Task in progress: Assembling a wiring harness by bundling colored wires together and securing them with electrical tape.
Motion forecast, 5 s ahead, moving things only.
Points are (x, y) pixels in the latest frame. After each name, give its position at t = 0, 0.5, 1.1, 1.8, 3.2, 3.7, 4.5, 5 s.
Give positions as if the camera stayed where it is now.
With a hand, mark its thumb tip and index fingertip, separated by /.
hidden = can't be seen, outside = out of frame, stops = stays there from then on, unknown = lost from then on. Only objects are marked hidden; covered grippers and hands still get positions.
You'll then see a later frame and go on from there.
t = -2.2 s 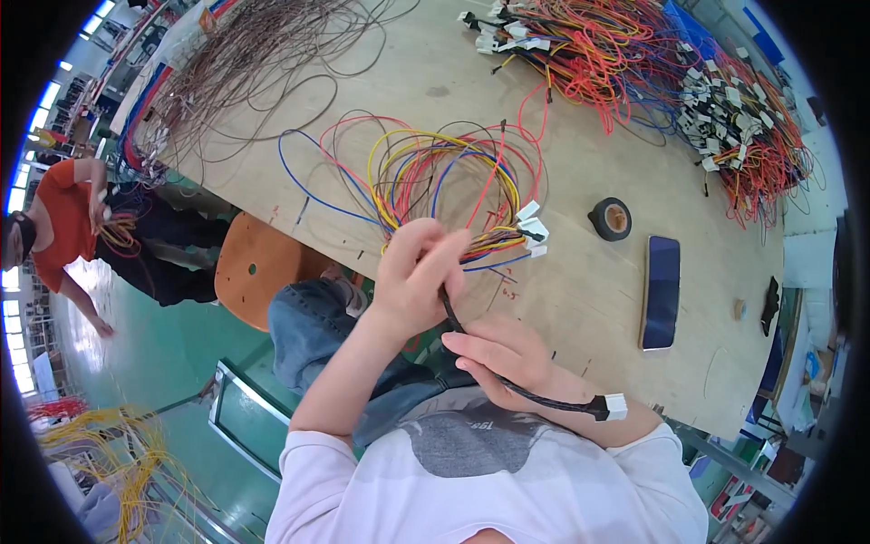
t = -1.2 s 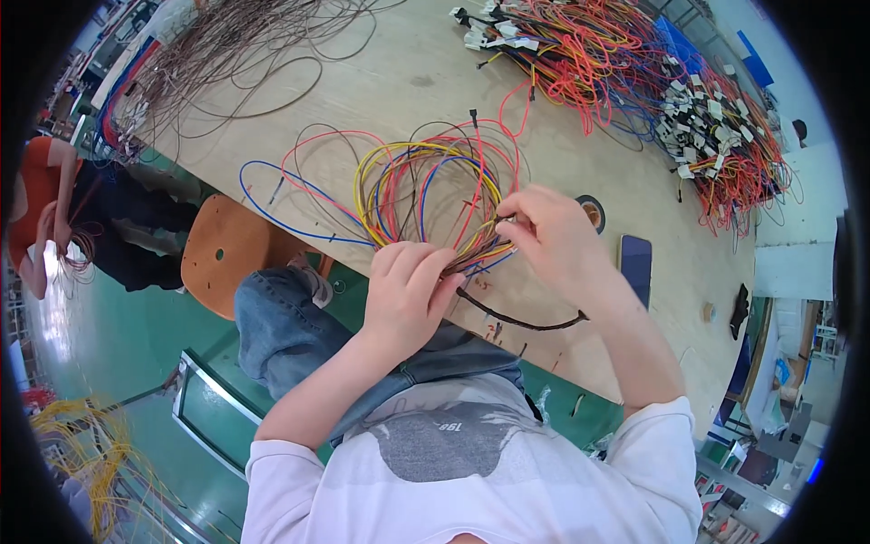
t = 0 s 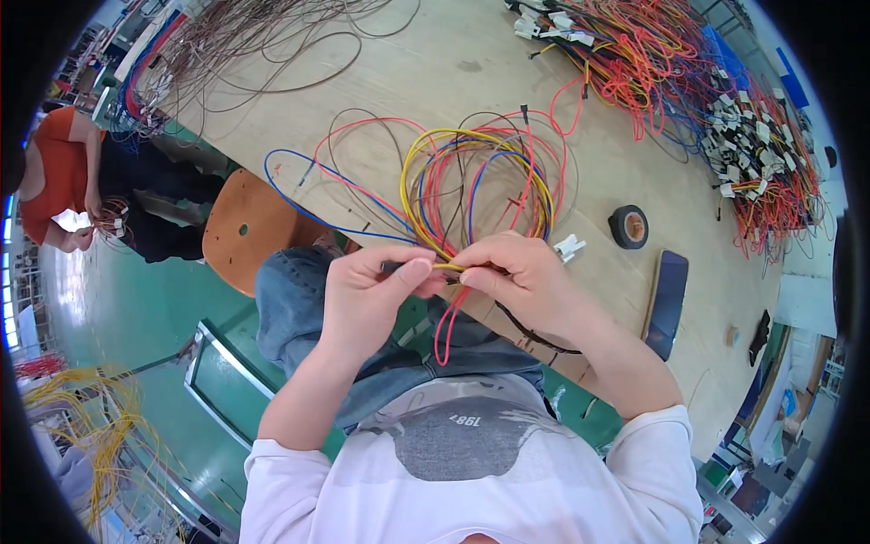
coiled multicolored wire harness with black taped lead: (476, 194) (477, 196) (479, 197) (480, 200) (478, 212) (480, 218) stops
black electrical tape roll: (628, 227) (628, 227) (628, 227) (628, 227) (630, 228) (493, 334) (474, 340) (459, 347)
left hand: (423, 263)/(431, 255) (379, 234)/(443, 240) (376, 236)/(441, 240) (422, 272)/(439, 247) (453, 306)/(456, 306) (459, 323)/(462, 319) (459, 329)/(463, 321) (450, 332)/(450, 330)
right hand: (472, 275)/(465, 266) (469, 277)/(475, 273) (470, 275)/(478, 274) (481, 280)/(481, 275) (623, 260)/(635, 233) (506, 359)/(514, 327) (482, 351)/(479, 321) (473, 335)/(471, 321)

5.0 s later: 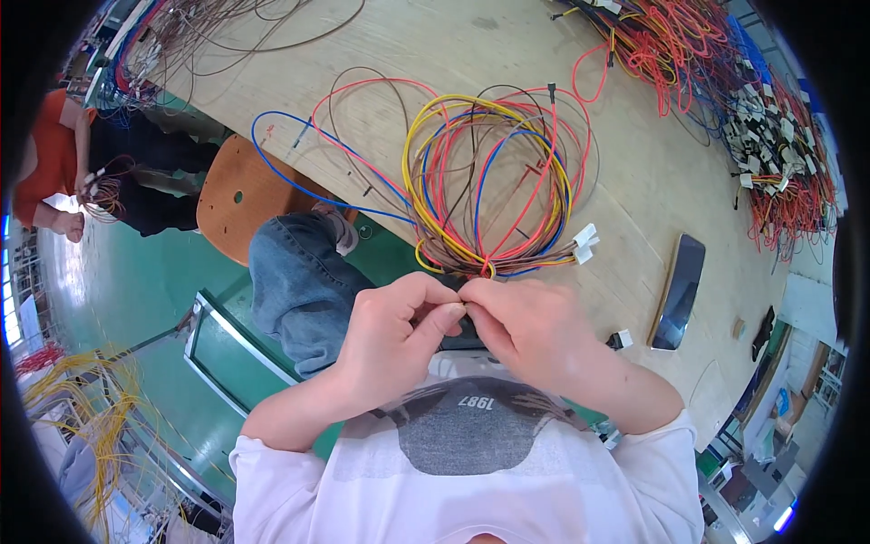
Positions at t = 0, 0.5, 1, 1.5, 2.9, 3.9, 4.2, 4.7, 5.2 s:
coiled multicolored wire harness with black taped lead: (487, 188) (485, 158) (491, 205) (492, 197) (491, 187) (513, 169) (514, 158) (504, 168) (492, 186)
black electrical tape roll: (466, 329) (469, 301) (521, 353) (523, 338) hidden (651, 213) stops
left hand: (457, 310)/(456, 308) (451, 321)/(448, 319) (491, 343)/(501, 329) (519, 310)/(528, 322) (462, 322)/(443, 305) (476, 174)/(534, 132) (478, 243)/(495, 213) (518, 271)/(504, 242) (522, 297)/(511, 264)
right hand: (481, 314)/(480, 299) (432, 294)/(447, 279) (553, 317)/(528, 293) (523, 344)/(519, 318) (656, 221)/(653, 210) (458, 283)/(448, 284) (517, 271)/(514, 277) (558, 281)/(572, 267) (596, 263)/(601, 225)

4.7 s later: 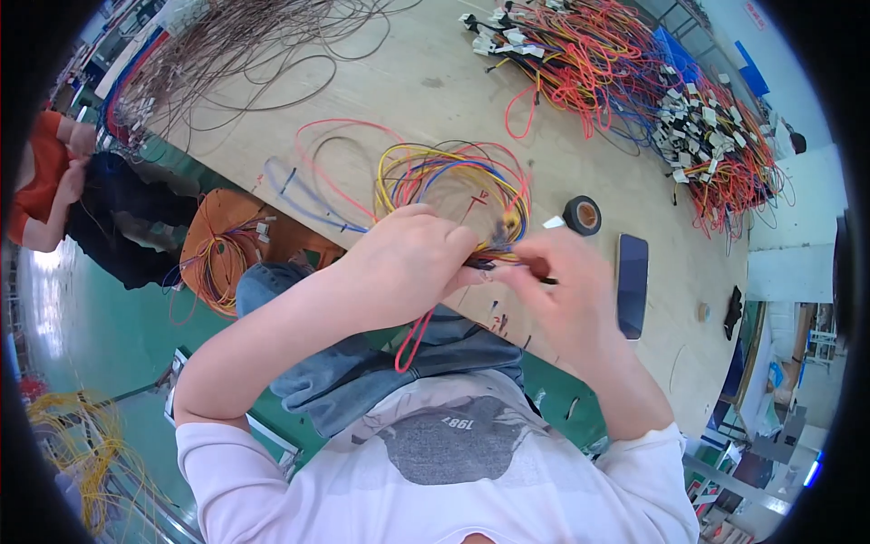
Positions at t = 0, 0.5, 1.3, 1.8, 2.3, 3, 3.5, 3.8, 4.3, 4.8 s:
coiled multicolored wire harness with black taped lead: (451, 197) (443, 209) (582, 2) outside (572, 45) stops
coiled multicolored wire harness with white connectors: (226, 265) (226, 265) (226, 265) (226, 265) (226, 265) (226, 265) (247, 268) (249, 278) (140, 174) (386, 201)
left hand: (473, 278)/(458, 255) (477, 290)/(463, 265) (587, 20)/(588, 11) outside (599, 74)/(604, 85) (620, 173)/(606, 149) (233, 240)/(228, 235) (229, 257)/(225, 254) (162, 162)/(146, 165) (390, 300)/(399, 254)
right hand: (506, 278)/(516, 265) (530, 249)/(530, 222) (542, 319)/(543, 298) (553, 314)/(551, 299) (540, 320)/(535, 309) (539, 298)/(532, 293) (472, 325)/(462, 322) (447, 328)/(437, 325) (483, 345)/(475, 341) (576, 302)/(575, 293)

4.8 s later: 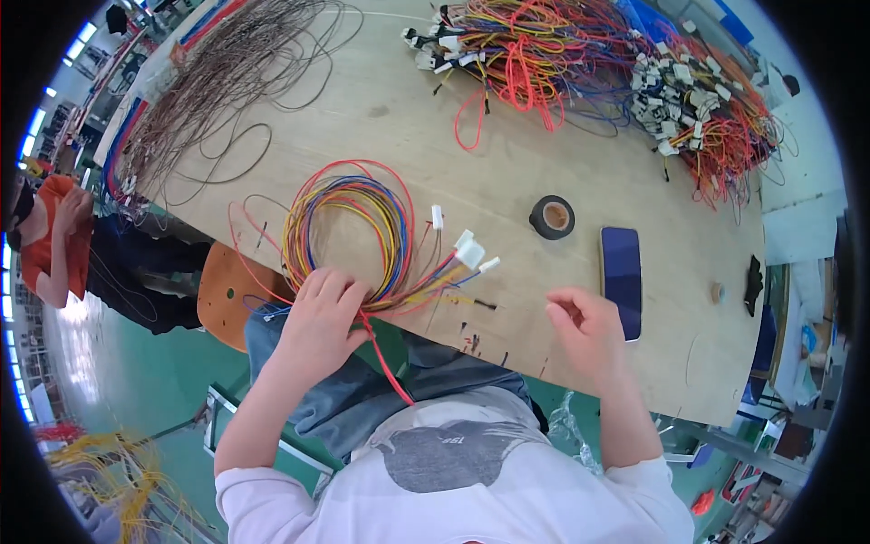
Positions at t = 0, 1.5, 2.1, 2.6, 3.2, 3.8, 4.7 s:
black electrical tape roll: (552, 218) (552, 218) (552, 218) (552, 218) (552, 218) (552, 218) (515, 311)
coiled multicolored wire harness with white connectors: (351, 242) (323, 233) (336, 238) (336, 229) (363, 215) (337, 237) (351, 236)
left hand: (368, 332)/(367, 290) (388, 241)/(378, 209) (437, 308)/(440, 270) (420, 308)/(421, 288) (472, 282)/(472, 264) (505, 339)/(484, 271) (493, 344)/(490, 310)
right hand: (556, 311)/(555, 301) (462, 282)/(457, 265) (454, 285)/(456, 274) (473, 313)/(477, 313) (502, 246)/(518, 237) (547, 258)/(560, 233) (507, 357)/(520, 332)

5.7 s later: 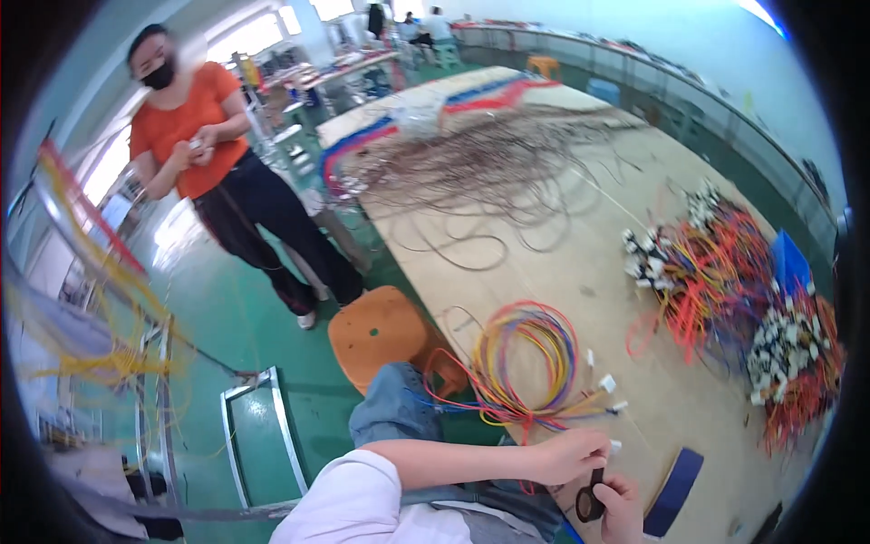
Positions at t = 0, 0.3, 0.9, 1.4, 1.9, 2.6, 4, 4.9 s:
black electrical tape roll: (591, 502) (598, 479) (604, 468) (599, 459) (606, 451) (609, 441) (615, 439) (601, 484)
coiled multicolored wire harness with white connectors: (526, 364) (535, 357) (538, 356) (522, 356) (523, 358) (518, 348) (516, 359) (533, 365)
left hand: (599, 463)/(599, 457) (609, 437)/(604, 433) (610, 431)/(605, 428) (602, 417)/(597, 419) (606, 413)/(599, 411) (606, 401)/(599, 399) (603, 405)/(598, 406) (598, 453)/(599, 447)
right hand: (595, 483)/(592, 478) (607, 451)/(599, 449) (616, 444)/(610, 443) (603, 436)/(598, 443) (609, 432)/(604, 443) (610, 421)/(605, 434) (612, 419)/(606, 424) (600, 471)/(596, 482)

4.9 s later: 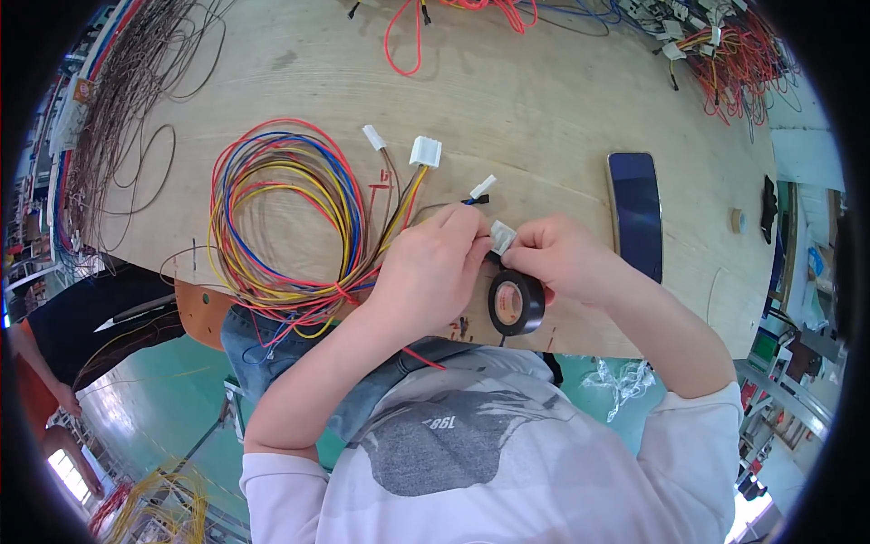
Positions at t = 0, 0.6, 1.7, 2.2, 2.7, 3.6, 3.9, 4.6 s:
black electrical tape roll: (517, 302) (522, 295) (505, 281) (518, 236) (516, 200) (459, 238) (463, 186) (389, 233)
coiled multicolored wire harness with white connectors: (290, 220) (289, 225) (284, 228) (284, 228) (316, 202) (284, 226) (288, 227) (272, 240)
left hand: (482, 244)/(476, 236) (483, 236)/(475, 229) (461, 240)/(469, 227) (447, 224)/(449, 226) (484, 191)/(484, 207) (433, 211)/(453, 192) (441, 180)/(481, 185) (435, 307)/(410, 180)
right hand: (508, 258)/(515, 274) (513, 248)/(528, 267) (508, 242)/(499, 247) (515, 234)/(504, 223) (517, 170)/(507, 160) (447, 223)/(451, 214) (475, 224)/(467, 198) (480, 316)/(490, 286)

